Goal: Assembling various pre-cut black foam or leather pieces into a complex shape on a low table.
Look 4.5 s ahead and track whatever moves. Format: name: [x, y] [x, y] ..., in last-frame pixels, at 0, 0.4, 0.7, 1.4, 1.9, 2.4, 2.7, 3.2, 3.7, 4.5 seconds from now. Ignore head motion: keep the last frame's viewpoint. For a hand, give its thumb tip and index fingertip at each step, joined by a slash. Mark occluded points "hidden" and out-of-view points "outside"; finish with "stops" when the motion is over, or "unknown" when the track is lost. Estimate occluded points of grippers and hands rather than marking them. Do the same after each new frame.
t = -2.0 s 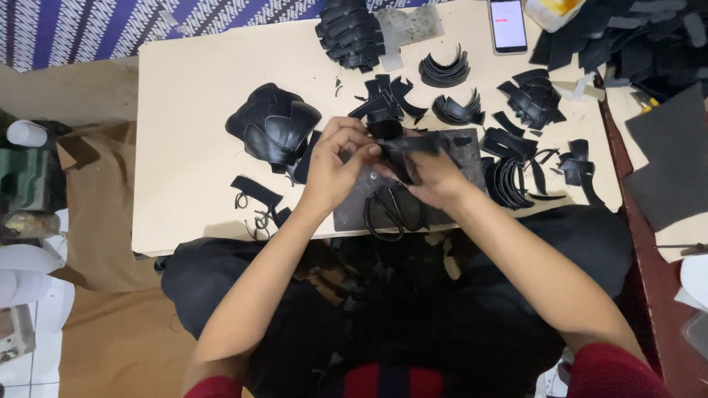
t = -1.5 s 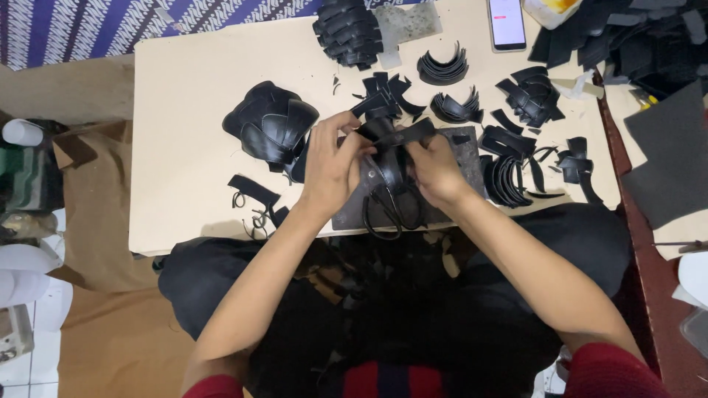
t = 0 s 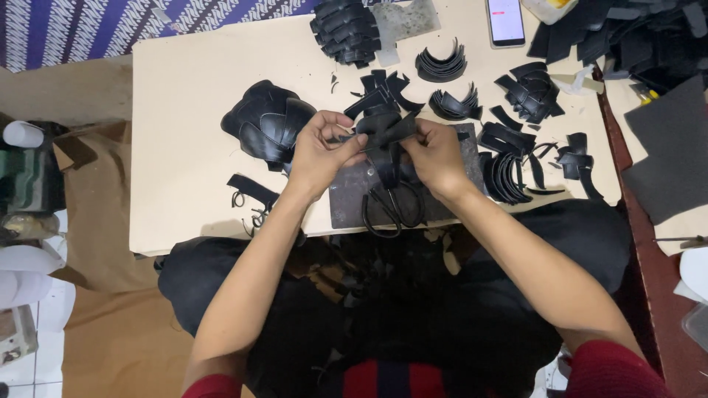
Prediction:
partly woven black leather piece: [382, 138] [378, 143] [375, 148] [374, 154] [373, 155] [372, 135] [376, 141] [377, 143] [373, 141] [377, 148]
left hand: [368, 139]/[352, 126] [366, 130]/[362, 132] [366, 132]/[362, 138] [362, 142]/[357, 145] [364, 136]/[360, 140] [368, 136]/[355, 133] [372, 138]/[359, 141] [368, 140]/[362, 145] [379, 142]/[365, 142] [380, 151]/[375, 152]
right hand: [400, 128]/[392, 128] [390, 138]/[388, 125] [377, 140]/[390, 141] [385, 141]/[397, 155] [381, 142]/[394, 149] [417, 109]/[399, 118] [387, 140]/[389, 126] [390, 141]/[392, 128] [385, 137]/[394, 132] [381, 140]/[385, 135]

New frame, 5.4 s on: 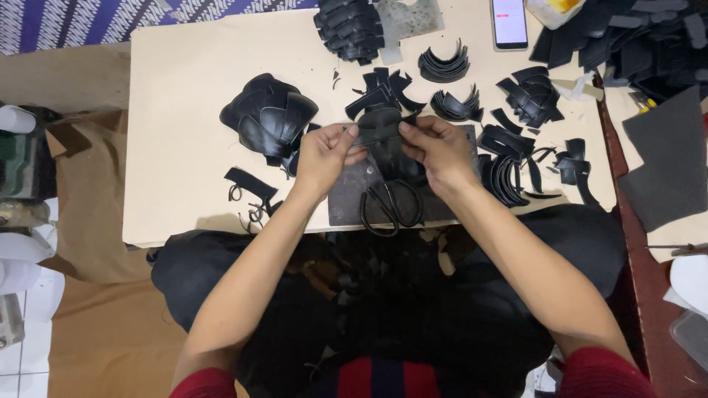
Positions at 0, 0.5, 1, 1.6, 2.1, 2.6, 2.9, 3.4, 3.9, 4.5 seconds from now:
partly woven black leather piece: [381, 133] [378, 143] [325, 121] [342, 116] [356, 124] [364, 125] [369, 124] [363, 125] [371, 118] [369, 128]
curved black leather strip: [508, 138] [508, 138] [508, 138] [508, 138] [507, 137] [487, 104] [432, 136] [394, 139] stops
left hand: [360, 125]/[366, 128] [375, 132]/[369, 136] [335, 114]/[303, 122] [344, 126]/[329, 138] [358, 133]/[357, 138] [366, 143]/[360, 142] [376, 144]/[372, 137] [375, 142]/[372, 137] [367, 142]/[362, 142] [370, 149]/[363, 139]
right hand: [403, 123]/[410, 123] [385, 134]/[391, 126] [451, 91]/[454, 80] [528, 132]/[528, 135] [497, 139]/[508, 122] [484, 121]/[493, 113] [421, 138]/[423, 129] [374, 147]/[383, 141] stops

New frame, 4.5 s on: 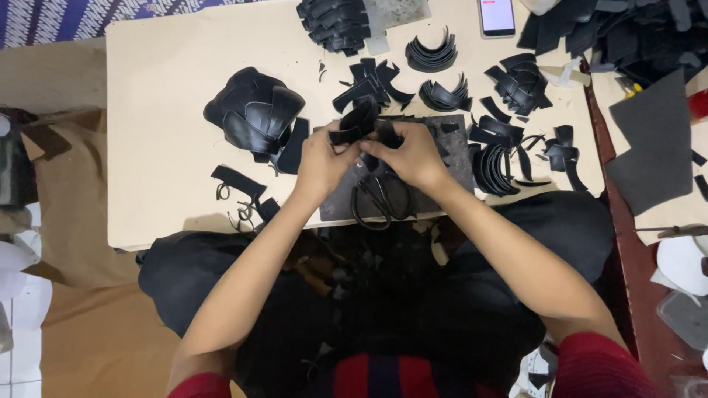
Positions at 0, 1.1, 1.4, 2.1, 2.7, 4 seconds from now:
left hand: [359, 143]/[351, 134] [358, 139]/[351, 134] [357, 138]/[353, 137] [365, 142]/[366, 138] [364, 142]/[370, 140] [364, 137]/[359, 135]
right hand: [360, 140]/[366, 136] [369, 131]/[372, 123] [370, 129]/[368, 120] [376, 136]/[378, 138] [376, 123]/[375, 126] [371, 134]/[378, 130]

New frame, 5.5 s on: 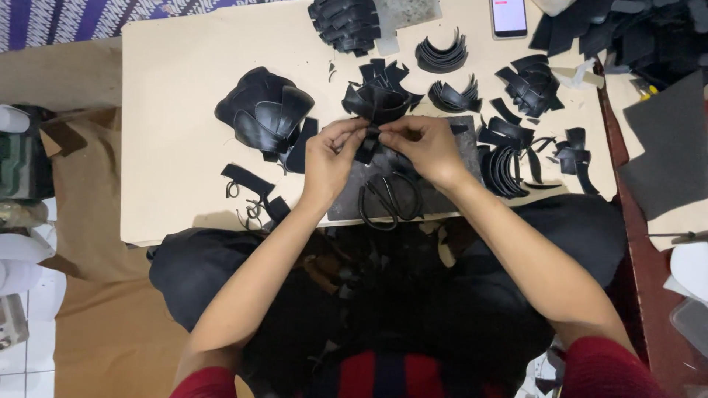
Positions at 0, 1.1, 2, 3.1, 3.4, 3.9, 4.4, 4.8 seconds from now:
curved black leather strip: [394, 132] [396, 128] [385, 121] [380, 119] [373, 122] [377, 130] [376, 132] [366, 126]
left hand: [362, 129]/[366, 120] [361, 127]/[362, 126] [361, 124]/[360, 128] [359, 119]/[355, 135] [371, 120]/[368, 123] [370, 130]/[358, 141] [373, 130]/[366, 134] [354, 128]/[340, 132]
right hand: [378, 132]/[380, 127] [386, 132]/[386, 125] [385, 126]/[386, 117] [393, 126]/[391, 123] [385, 128]/[383, 123] [383, 127]/[380, 125] [380, 131]/[381, 127] [407, 102]/[389, 113]

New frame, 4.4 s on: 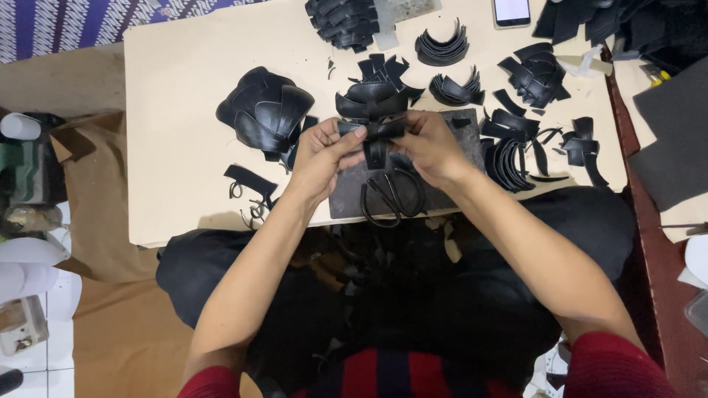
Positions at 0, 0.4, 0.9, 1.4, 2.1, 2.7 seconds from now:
partly woven black leather piece: [373, 109] [360, 104] [369, 100] [361, 107] [368, 103] [353, 109]
left hand: [370, 127]/[363, 132] [352, 126]/[339, 131] [359, 122]/[344, 135] [374, 127]/[365, 115] [358, 119]/[363, 120] [372, 131]/[358, 118]
right hand: [378, 128]/[379, 123] [404, 98]/[387, 109] [383, 123]/[399, 123] [385, 122]/[391, 107] [380, 122]/[389, 111] [378, 134]/[387, 113]

